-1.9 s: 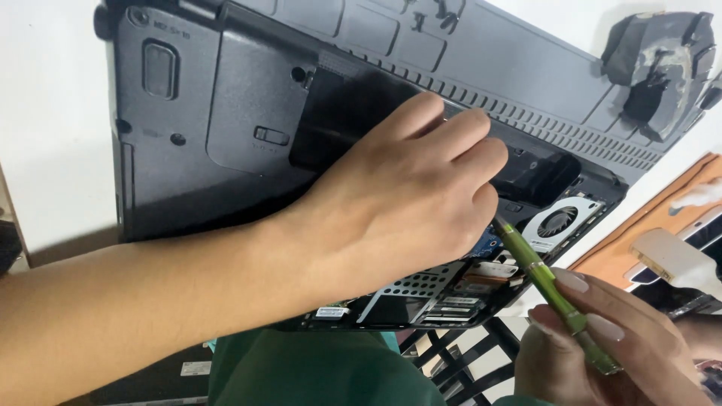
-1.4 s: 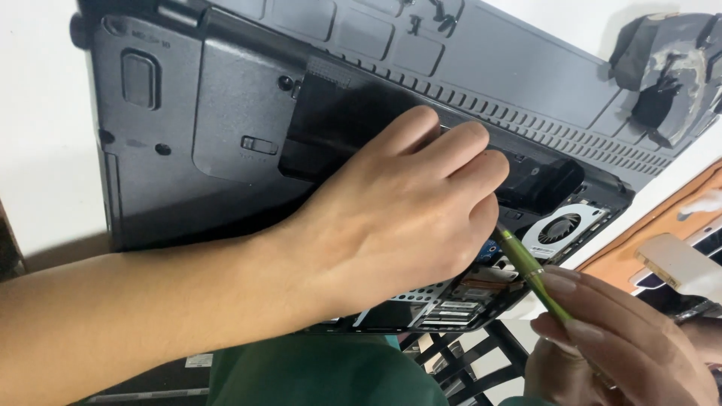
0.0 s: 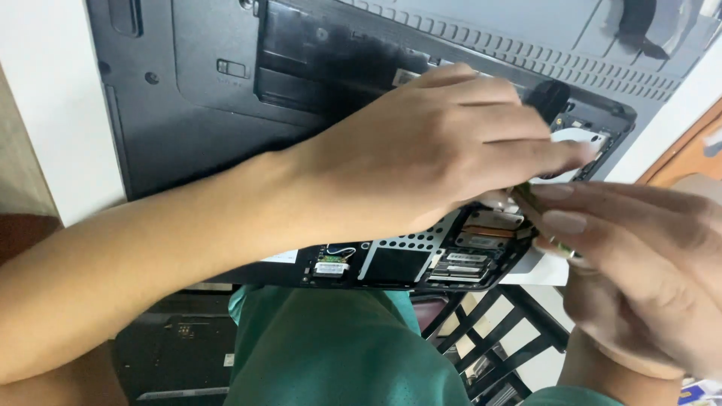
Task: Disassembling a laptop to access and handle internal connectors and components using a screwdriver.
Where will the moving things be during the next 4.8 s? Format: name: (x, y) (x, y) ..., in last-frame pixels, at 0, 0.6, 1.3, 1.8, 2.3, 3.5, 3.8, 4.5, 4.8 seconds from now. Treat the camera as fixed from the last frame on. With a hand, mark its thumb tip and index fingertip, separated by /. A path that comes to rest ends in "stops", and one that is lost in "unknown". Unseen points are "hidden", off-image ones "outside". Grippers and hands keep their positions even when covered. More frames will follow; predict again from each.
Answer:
green precision screwdriver: (539, 217) (543, 186) (562, 186) (550, 190) (561, 188) (553, 161) (552, 195) (525, 200) (523, 183)
left hand: (527, 166)/(532, 172) (525, 163)/(532, 154) (505, 163)/(524, 179) (517, 165)/(518, 162) (511, 156)/(532, 168) (405, 113)/(421, 127) (431, 105)/(416, 131) (427, 101)/(414, 133) (427, 102)/(407, 140)
right hand: (572, 237)/(556, 221) (535, 201)/(598, 210) (591, 212)/(613, 208) (579, 227)/(613, 233) (593, 225)/(624, 220) (583, 199)/(581, 157) (601, 229)/(579, 185) (536, 230)/(538, 184) (525, 202)/(535, 173)

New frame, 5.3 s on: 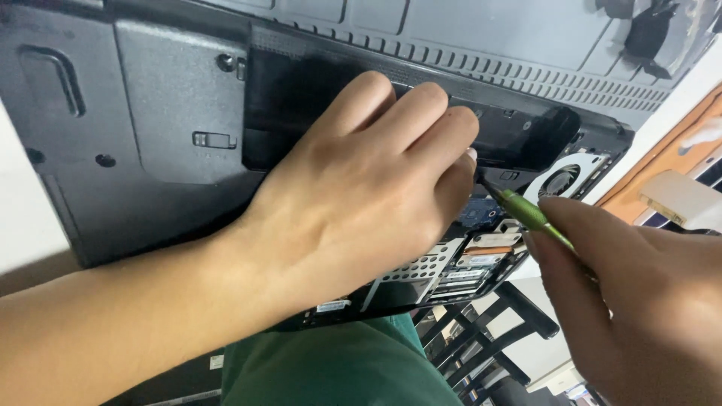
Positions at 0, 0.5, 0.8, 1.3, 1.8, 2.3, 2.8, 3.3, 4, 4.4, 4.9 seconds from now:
green precision screwdriver: (539, 222) (515, 197) (524, 201) (519, 188) (554, 212) (524, 190) (523, 195) (533, 212) (518, 193) (530, 211) (526, 198)
left hand: (450, 145)/(417, 188) (435, 151)/(424, 183) (434, 152)/(421, 197) (442, 160)/(438, 200) (431, 157)/(430, 199) (457, 153)/(444, 191) (428, 150)/(429, 205) (439, 148)/(434, 195) (438, 152)/(430, 197) (437, 154)/(430, 197) (449, 159)/(445, 190)
right hand: (539, 238)/(544, 205) (526, 197)/(520, 252) (525, 210)/(539, 254) (580, 226)/(579, 209) (537, 220)/(557, 242) (552, 222)/(583, 242) (547, 216)/(584, 230) (549, 214)/(539, 235) (619, 241)/(586, 236) (533, 221)/(559, 213) (540, 212)/(542, 244)

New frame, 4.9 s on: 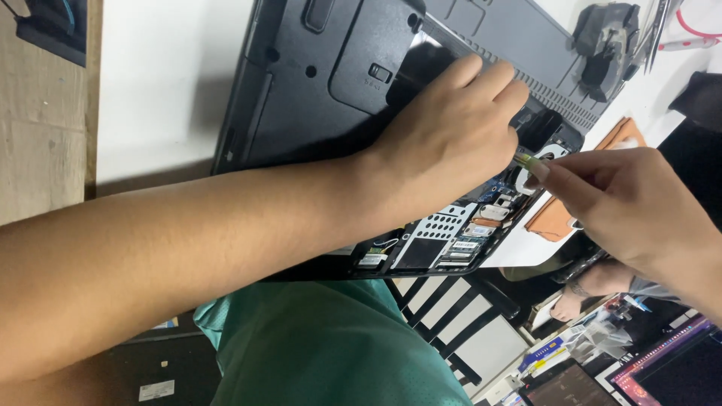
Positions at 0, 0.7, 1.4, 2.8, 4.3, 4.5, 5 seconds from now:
green precision screwdriver: (528, 162) (534, 168) (553, 161) (599, 182) (589, 185) (582, 192) (604, 188)
left hand: (484, 126)/(479, 150) (483, 121)/(465, 149) (525, 165)/(488, 140) (564, 181)/(578, 157) (585, 171)/(595, 162) (586, 183)/(581, 171) (619, 185)/(648, 164)
right hand: (540, 169)/(537, 197) (531, 183)/(544, 163) (585, 158)/(570, 182) (601, 187)/(610, 164) (578, 160)/(574, 158) (573, 167)/(573, 164) (584, 162)/(555, 154)

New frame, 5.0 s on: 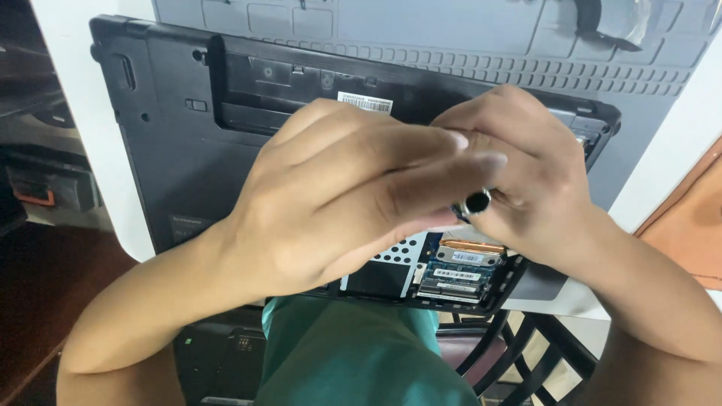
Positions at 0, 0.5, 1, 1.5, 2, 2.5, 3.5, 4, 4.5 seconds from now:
green precision screwdriver: (472, 205) (424, 184) (418, 179) (447, 177) (442, 171) (433, 192) (448, 248) (422, 232) (431, 244)
left hand: (455, 201)/(469, 165) (454, 219)/(443, 209) (481, 245)/(414, 210) (472, 208)/(460, 205) (466, 203)/(426, 228) (448, 236)/(425, 231) (392, 339)/(333, 310) (275, 343)/(277, 359) (385, 327)/(332, 299)
right hand: (445, 170)/(445, 161) (428, 188)/(420, 158) (430, 184)/(420, 160) (474, 214)/(430, 155) (478, 206)/(440, 158) (433, 182)/(426, 167) (456, 270)/(450, 216) (424, 252)/(435, 218) (427, 253)/(445, 233)

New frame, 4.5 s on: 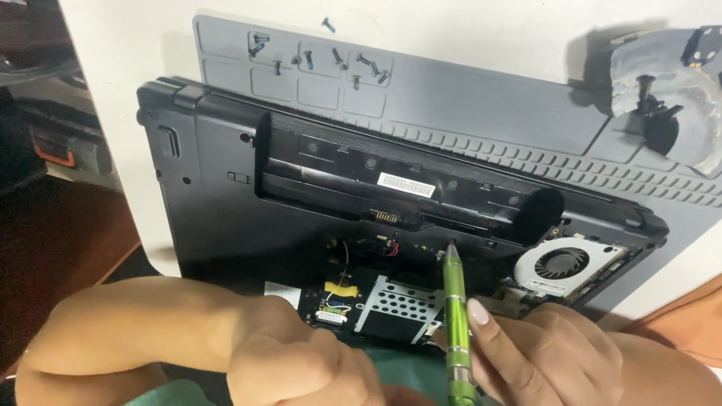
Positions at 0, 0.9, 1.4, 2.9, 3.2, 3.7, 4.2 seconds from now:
green precision screwdriver: (457, 327) (485, 325) (476, 328) (483, 347) (478, 332) (619, 242) (550, 307)
left hand: outside/(355, 372) (435, 401)/(374, 376) outside/(484, 372) (448, 392)/(509, 389) (478, 389)/(509, 379) (379, 294)/(376, 296) (317, 235)/(317, 226)
right hand: (450, 328)/(471, 316) (457, 309)/(483, 287) (495, 314)/(460, 282) (495, 350)/(474, 306) (494, 348)/(447, 294) (641, 285)/(639, 268) (509, 315)/(577, 298)

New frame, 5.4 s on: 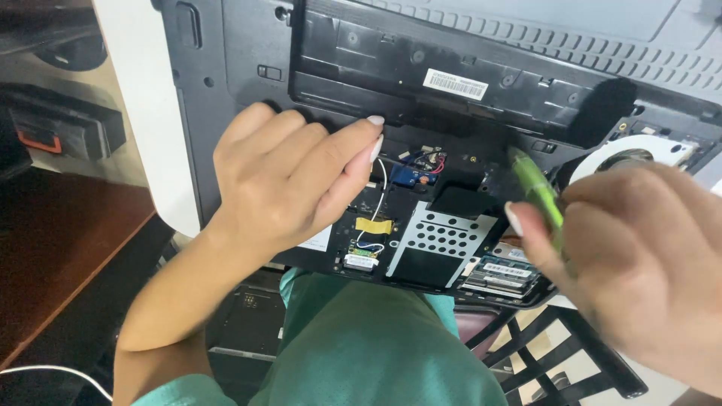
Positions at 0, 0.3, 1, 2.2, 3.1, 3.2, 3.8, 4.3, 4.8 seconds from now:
green precision screwdriver: (541, 197) (528, 203) (592, 227) (513, 198) (515, 195) (520, 197) (509, 196) (501, 194) (559, 270)
left hand: (370, 132)/(370, 128) (375, 135)/(369, 138) (419, 156)/(427, 167) (459, 155)/(494, 138) (451, 143)/(492, 127) (451, 143)/(492, 127) (447, 143)/(486, 131) (457, 146)/(489, 132) (338, 227)/(353, 225)
right hand: (524, 217)/(588, 209) (509, 210)/(559, 214) (574, 246)/(607, 222) (508, 211)/(531, 208) (512, 209)/(532, 199) (512, 209)/(532, 201) (508, 211)/(524, 191) (502, 209)/(518, 188) (560, 290)/(578, 261)

